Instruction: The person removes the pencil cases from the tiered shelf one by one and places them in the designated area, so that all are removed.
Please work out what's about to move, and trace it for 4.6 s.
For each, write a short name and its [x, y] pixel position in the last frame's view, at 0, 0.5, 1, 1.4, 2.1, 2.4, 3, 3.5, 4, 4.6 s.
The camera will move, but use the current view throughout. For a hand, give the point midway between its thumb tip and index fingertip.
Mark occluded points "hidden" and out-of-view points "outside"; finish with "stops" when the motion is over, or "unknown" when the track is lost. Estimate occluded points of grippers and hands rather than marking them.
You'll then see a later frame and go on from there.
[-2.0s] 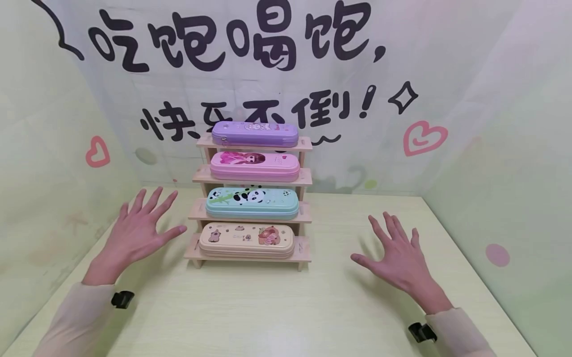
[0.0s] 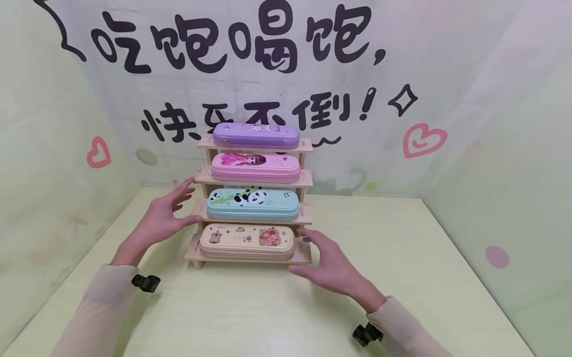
beige pencil case with cartoon bears: [247, 240] [247, 240] [247, 240] [246, 241] [247, 242] [252, 244] [252, 244] [255, 247] [263, 249] [286, 251]
right hand: [294, 250] [284, 246] [281, 243] [282, 244] [279, 246] [282, 249] [282, 247] [286, 250] [294, 250] [320, 252]

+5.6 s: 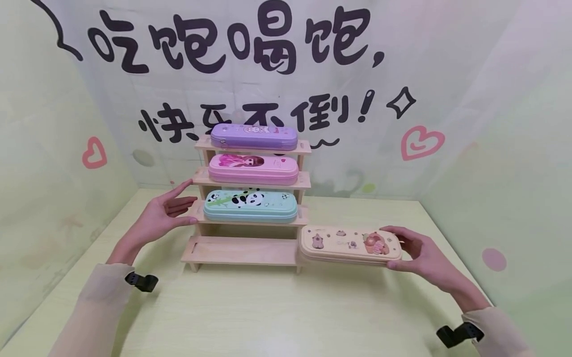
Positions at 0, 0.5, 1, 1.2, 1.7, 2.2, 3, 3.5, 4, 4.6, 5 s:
beige pencil case with cartoon bears: [350, 245] [367, 233] [367, 224] [365, 221] [360, 220] [358, 217] stops
right hand: [387, 247] [401, 235] [398, 227] [394, 223] [388, 219] [386, 216] [381, 215] [380, 215] [379, 214] [381, 214] [387, 214]

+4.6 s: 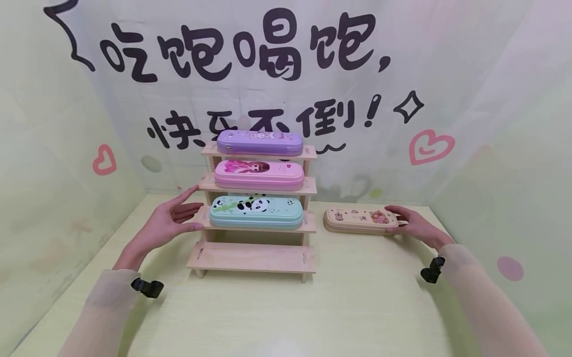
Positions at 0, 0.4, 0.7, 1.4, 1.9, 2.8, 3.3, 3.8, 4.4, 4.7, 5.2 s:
right hand: [389, 220] [395, 220] [393, 222] [340, 233] [315, 223] [296, 216] stops

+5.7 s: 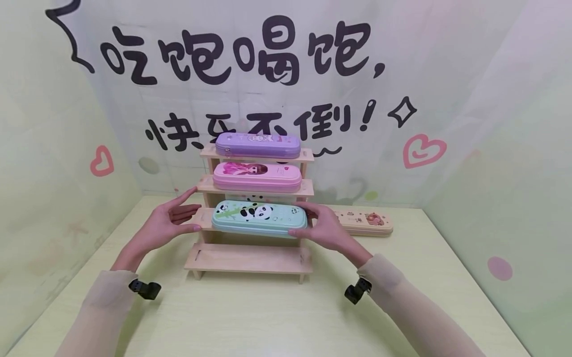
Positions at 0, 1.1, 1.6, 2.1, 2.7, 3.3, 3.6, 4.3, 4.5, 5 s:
mint green panda pencil case: [259, 217] [284, 231] [309, 238] [335, 242] [370, 242] [379, 246] [375, 247] [368, 246] stops
right hand: [292, 219] [320, 232] [345, 240] [372, 243] [405, 246] [413, 249] [408, 248] [400, 246] stops

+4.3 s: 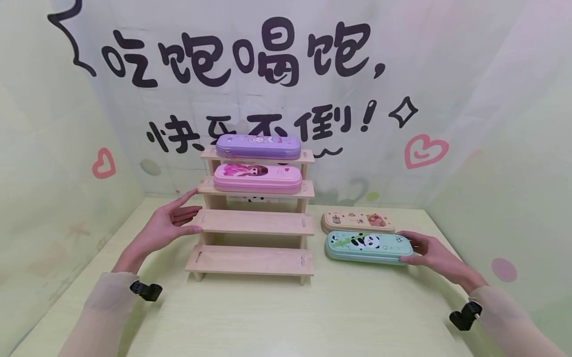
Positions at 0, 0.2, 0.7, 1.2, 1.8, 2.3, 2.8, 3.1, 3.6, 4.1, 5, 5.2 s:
mint green panda pencil case: [369, 247] [368, 245] [366, 244] [367, 245] [368, 243] [367, 241] [368, 241] [367, 241] [350, 240] stops
right hand: [402, 247] [401, 246] [399, 245] [398, 246] [397, 244] [397, 242] [397, 242] [397, 241] [399, 232] [375, 217] [314, 184] [307, 178]

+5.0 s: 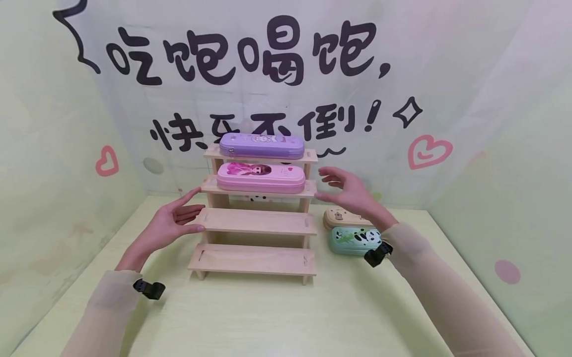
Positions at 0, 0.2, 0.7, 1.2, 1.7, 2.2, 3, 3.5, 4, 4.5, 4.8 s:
pink pencil case with a girl picture: [261, 177] [261, 177] [260, 176] [260, 178] [259, 178] [264, 180] [272, 184] [285, 192] [297, 197] [309, 205] [316, 210]
right hand: [318, 184] [310, 178] [300, 178] [295, 177] [289, 178] [294, 181] [303, 186] [316, 195] [329, 201] [343, 209] [351, 214]

